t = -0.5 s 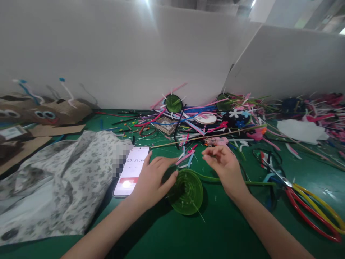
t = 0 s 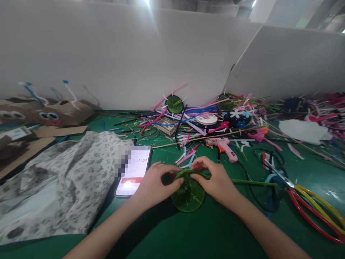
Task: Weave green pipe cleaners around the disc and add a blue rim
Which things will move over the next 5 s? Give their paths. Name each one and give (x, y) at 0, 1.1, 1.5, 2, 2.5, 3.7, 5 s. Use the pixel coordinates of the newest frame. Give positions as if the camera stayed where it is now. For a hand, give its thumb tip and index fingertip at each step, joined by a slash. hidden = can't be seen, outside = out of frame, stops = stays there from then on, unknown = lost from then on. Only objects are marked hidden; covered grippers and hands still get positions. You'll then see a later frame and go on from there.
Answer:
green woven pipe cleaner disc: (188, 191) (189, 192) (186, 198) (178, 192) (180, 194) stops
pink hot glue gun: (222, 147) (222, 147) (222, 147) (222, 147) (223, 144) (212, 167) (211, 167)
left hand: (182, 179)/(183, 172) (180, 177)/(177, 183) (185, 181)/(186, 177) (178, 172)/(178, 174) (182, 180)/(182, 172) stops
right hand: (194, 174)/(192, 167) (193, 174)/(193, 157) (190, 178)/(188, 162) (214, 153)/(211, 147) (221, 147)/(230, 141) (215, 171)/(215, 155) (216, 173)/(213, 158)

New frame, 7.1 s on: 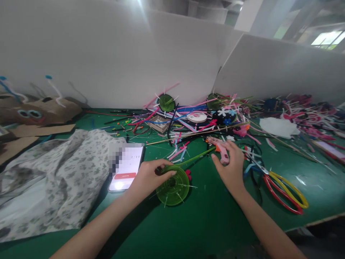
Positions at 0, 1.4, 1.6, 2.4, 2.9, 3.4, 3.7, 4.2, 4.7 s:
red felt flower: (188, 175) (202, 166) stops
left hand: (175, 172)/(174, 167) (176, 176)/(176, 171) (176, 176)/(176, 171) (175, 174)/(174, 169) (175, 174)/(174, 172) (174, 174)/(174, 173) (174, 174)/(172, 172) (172, 174)/(174, 159) (171, 173)/(177, 160)
right hand: (215, 156)/(223, 144) (204, 166)/(201, 159) (204, 167)/(197, 157) (199, 175)/(194, 168) (196, 178)/(190, 175) (190, 183)/(188, 181) (189, 179)/(188, 183) (183, 164)/(179, 165) (181, 163)/(178, 155)

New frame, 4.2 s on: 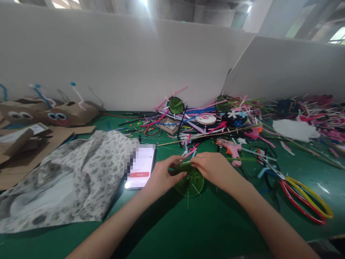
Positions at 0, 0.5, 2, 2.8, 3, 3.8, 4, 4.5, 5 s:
pink hot glue gun: (232, 149) (232, 149) (232, 149) (229, 147) (224, 148) (213, 155) stops
right hand: (195, 165)/(191, 166) (192, 164)/(190, 156) (213, 154)/(205, 150) (227, 151)/(235, 142) (224, 155)/(223, 141) (216, 160)/(209, 145) stops

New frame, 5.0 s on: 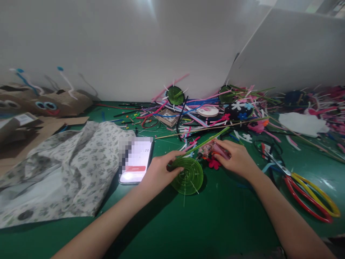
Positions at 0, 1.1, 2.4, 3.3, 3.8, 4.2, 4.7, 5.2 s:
right hand: (216, 153)/(213, 140) (217, 154)/(212, 139) (228, 140)/(231, 125) (203, 161)/(202, 166) (202, 161)/(204, 169) (202, 162)/(204, 170) (198, 164)/(202, 171) (192, 157)/(194, 165)

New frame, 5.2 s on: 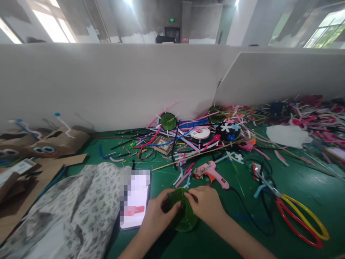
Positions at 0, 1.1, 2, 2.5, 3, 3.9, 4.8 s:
green woven pipe cleaner disc: (183, 209) (176, 205) (195, 196) (188, 198) (200, 194) (216, 214) (184, 219)
left hand: (178, 202)/(178, 193) (170, 194)/(170, 183) (174, 198)/(173, 184) (170, 191)/(168, 184) (160, 185)/(168, 178) (150, 185)/(173, 178) (182, 205)/(186, 202)
right hand: (189, 193)/(191, 200) (186, 192)/(186, 197) (208, 192)/(207, 191) (200, 196)/(201, 194) (209, 192)/(211, 191) (226, 207)/(227, 206) (189, 201)/(187, 201)

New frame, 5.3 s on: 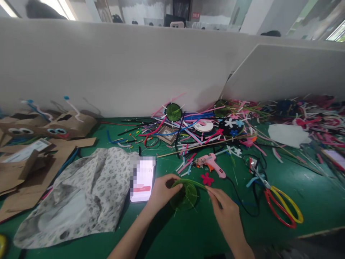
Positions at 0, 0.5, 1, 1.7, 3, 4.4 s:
pink hot glue gun: (210, 162) (210, 162) (211, 162) (205, 166) (204, 167) (208, 163)
left hand: (181, 184)/(181, 182) (182, 188)/(181, 185) (179, 181)/(176, 178) (178, 180)/(176, 177) (179, 181)/(177, 178) (181, 184)/(177, 181)
right hand: (211, 196)/(204, 187) (216, 205)/(212, 199) (211, 173)/(218, 165) (206, 172)/(207, 165) (207, 172)/(206, 165) (206, 171)/(208, 163)

